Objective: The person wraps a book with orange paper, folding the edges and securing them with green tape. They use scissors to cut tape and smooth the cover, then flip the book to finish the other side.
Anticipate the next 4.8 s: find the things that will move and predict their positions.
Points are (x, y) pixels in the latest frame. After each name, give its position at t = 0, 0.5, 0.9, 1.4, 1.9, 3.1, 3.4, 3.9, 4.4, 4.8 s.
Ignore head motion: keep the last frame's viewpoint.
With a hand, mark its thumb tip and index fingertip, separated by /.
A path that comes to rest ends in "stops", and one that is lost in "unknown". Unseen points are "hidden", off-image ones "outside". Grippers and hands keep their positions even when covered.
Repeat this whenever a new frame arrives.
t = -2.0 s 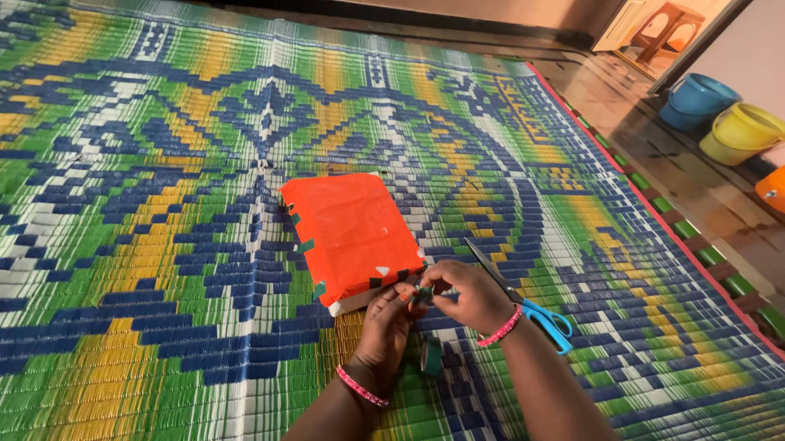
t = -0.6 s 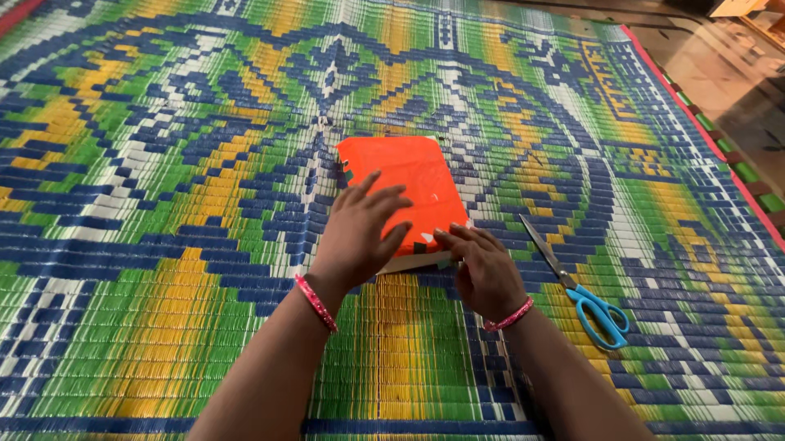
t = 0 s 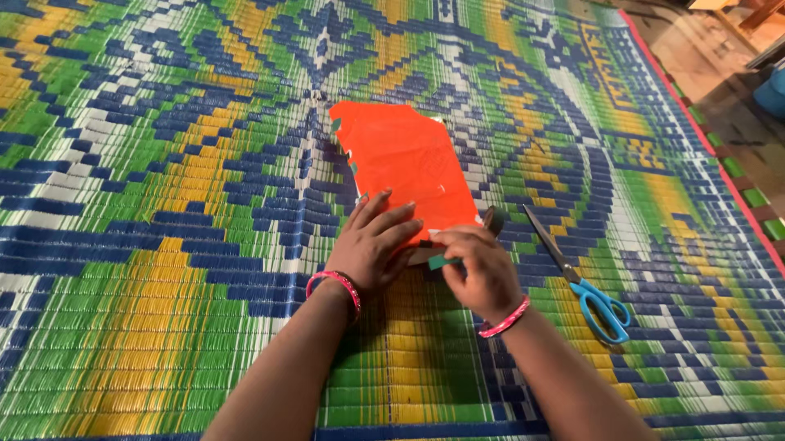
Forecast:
book wrapped in orange paper: (407, 178) (398, 192) (402, 188) (404, 190) (404, 187) (403, 186) (400, 173) (395, 179) stops
small piece of green tape: (438, 261) (437, 253) (440, 241) (424, 260) (432, 244) (444, 258) (441, 250) (440, 250) (440, 249) (421, 259)
left hand: (412, 251)/(418, 224) (401, 247)/(402, 215) (400, 267)/(398, 226) (402, 264)/(398, 224) (400, 265)/(399, 223) (416, 236)/(409, 212) (413, 246)/(409, 217) (410, 254)/(411, 225) (407, 253)/(410, 227) (404, 256)/(410, 226)
right hand: (445, 258)/(453, 253) (441, 253)/(448, 242) (437, 246)/(453, 236) (428, 252)/(438, 252) (424, 250)/(444, 236) (441, 259)/(453, 251) (446, 252)/(454, 242) (431, 264)/(442, 256) (431, 250)/(436, 238) (432, 249)/(434, 250)

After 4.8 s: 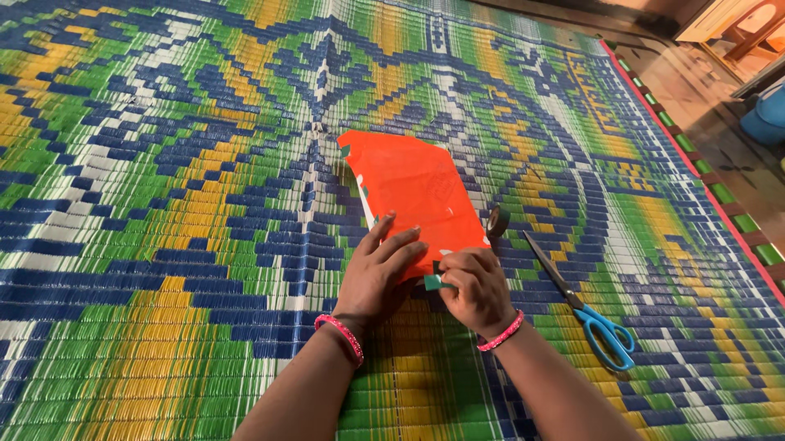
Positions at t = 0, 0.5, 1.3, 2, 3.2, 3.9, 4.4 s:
small piece of green tape: (433, 282) (436, 291) (455, 286) hidden hidden hidden hidden
right hand: (443, 270)/(448, 274) (445, 272)/(450, 281) (450, 284)/(462, 278) (440, 284)/(446, 277) (438, 279)/(443, 272) (439, 286)/(444, 277) (437, 274)/(442, 267)

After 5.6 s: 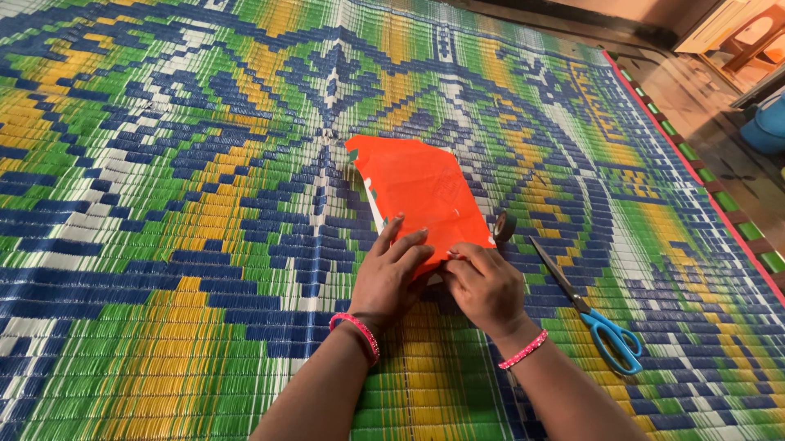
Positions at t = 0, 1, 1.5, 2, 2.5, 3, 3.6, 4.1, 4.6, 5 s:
book wrapped in orange paper: (418, 203) (418, 204) (417, 206) (418, 207) (421, 207) (422, 201) (437, 205) (435, 221) (408, 222) (391, 218)
left hand: (430, 276)/(429, 251) (427, 276)/(428, 250) (430, 278)/(428, 249) (427, 283)/(411, 232) (429, 283)/(400, 217) (425, 271)/(389, 213) (400, 248)/(356, 208) (434, 279)/(382, 222) (437, 283)/(372, 221) (420, 291)/(396, 239)
right hand: (448, 267)/(452, 267) (450, 261)/(448, 258) (442, 265)/(442, 258) (473, 267)/(476, 242) (440, 261)/(446, 245) (466, 257)/(472, 252) (534, 243)/(521, 213) (538, 244)/(525, 221) (513, 236)/(507, 219) (491, 270)/(498, 210)

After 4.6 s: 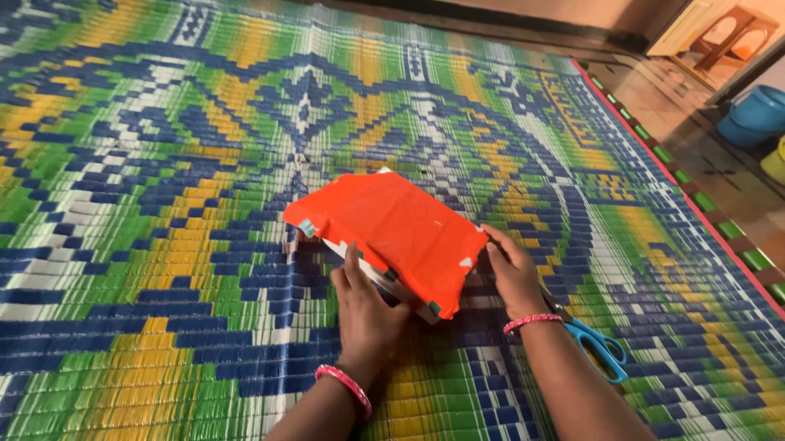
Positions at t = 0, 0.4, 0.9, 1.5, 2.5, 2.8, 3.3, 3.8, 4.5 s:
book wrapped in orange paper: (386, 241) (368, 240) (362, 234) stops
left hand: (415, 300)/(349, 243) (401, 309)/(374, 259) (412, 304)/(370, 247) (392, 291)/(365, 238) (390, 294)/(390, 253) (393, 294)/(389, 255) (407, 309)/(416, 267) (414, 298)/(413, 273) (413, 300)/(411, 274)
right hand: (490, 248)/(484, 231) (466, 283)/(471, 224) (434, 302)/(432, 261) (435, 294)/(433, 278) (438, 299)/(441, 295) (458, 275)/(460, 271) (441, 295)/(440, 282) (440, 302)/(441, 290) (441, 300)/(437, 295)

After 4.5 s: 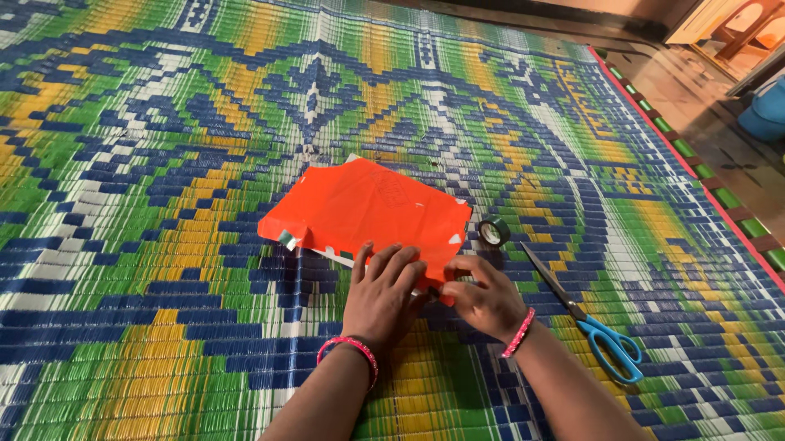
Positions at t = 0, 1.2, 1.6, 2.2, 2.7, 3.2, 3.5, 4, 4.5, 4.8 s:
left hand: (422, 292)/(420, 266) (424, 285)/(425, 252) stops
right hand: (449, 293)/(446, 288) (448, 289)/(450, 272) (445, 287)/(457, 272) (447, 278)/(451, 274) (458, 277)/(459, 267) (450, 273)/(453, 270) (444, 282)/(448, 271) (446, 279)/(450, 272) (449, 275)/(451, 269) (446, 273)/(443, 267)

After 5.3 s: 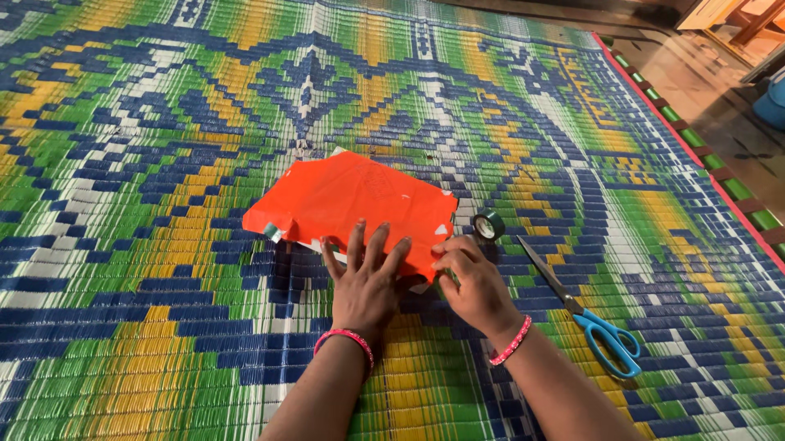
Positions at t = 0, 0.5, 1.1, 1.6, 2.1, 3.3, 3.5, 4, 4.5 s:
book wrapped in orange paper: (355, 212) (355, 213) (358, 212) (358, 214) (358, 216) (362, 210) (359, 204) (349, 194) (349, 194)
roll of green tape: (488, 225) (488, 225) (488, 225) (488, 225) (488, 225) (488, 225) (488, 225) (494, 227) (464, 269)
left hand: (423, 284)/(406, 241) (419, 283)/(407, 240) (409, 284)/(388, 231) (393, 266)/(373, 224) (369, 264)/(368, 233) (373, 252)/(359, 253) (393, 264)/(384, 260) (461, 316)/(458, 301) (465, 313)/(443, 244)
right hand: (438, 273)/(438, 266) (437, 276)/(440, 267) (439, 273)/(443, 263) (426, 281)/(444, 265) (433, 277)/(445, 264) (431, 275)/(455, 266) (437, 286)/(432, 265) (491, 255)/(496, 227) (464, 261)/(464, 255)

